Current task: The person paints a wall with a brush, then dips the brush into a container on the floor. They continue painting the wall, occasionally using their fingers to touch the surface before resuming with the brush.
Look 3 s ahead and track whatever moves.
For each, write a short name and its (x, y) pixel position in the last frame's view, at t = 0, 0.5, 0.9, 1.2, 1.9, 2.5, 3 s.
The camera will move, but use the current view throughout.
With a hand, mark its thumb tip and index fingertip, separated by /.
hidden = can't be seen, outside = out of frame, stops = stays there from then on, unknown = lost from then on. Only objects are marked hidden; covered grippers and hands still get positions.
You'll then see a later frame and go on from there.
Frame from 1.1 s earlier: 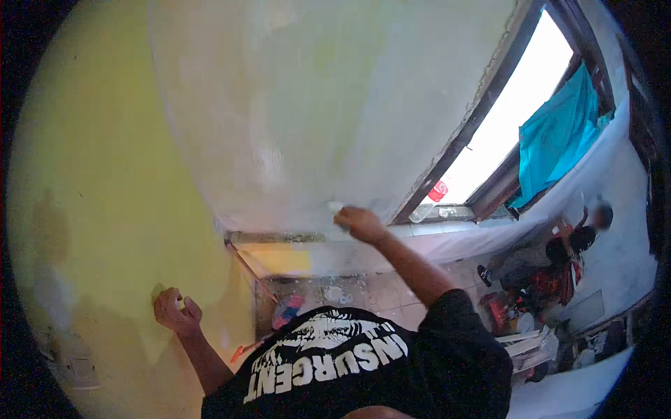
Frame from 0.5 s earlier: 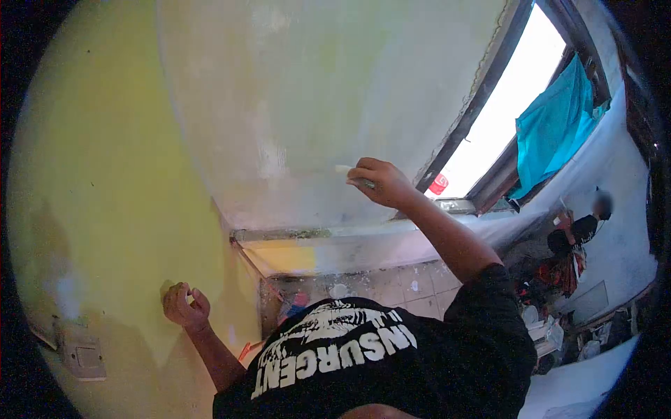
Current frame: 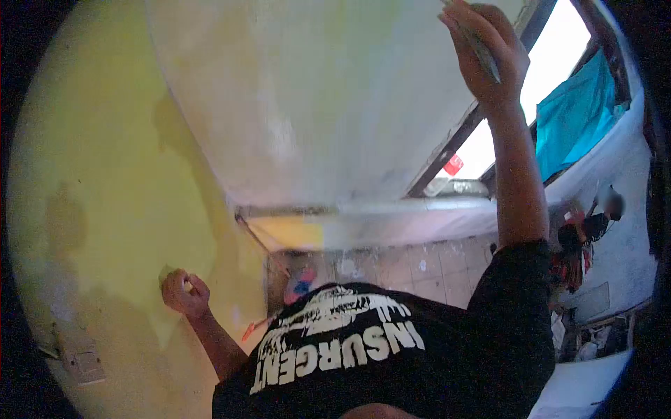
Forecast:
small paintbrush: (470, 38) (344, 219) (350, 179) (416, 10) (333, 205) outside (335, 178)
right hand: (446, 28)/(443, 12) (343, 217)/(340, 211) (348, 176)/(344, 171) (411, 14)/(410, 2) (338, 208)/(332, 201) outside (338, 190)/(340, 180)

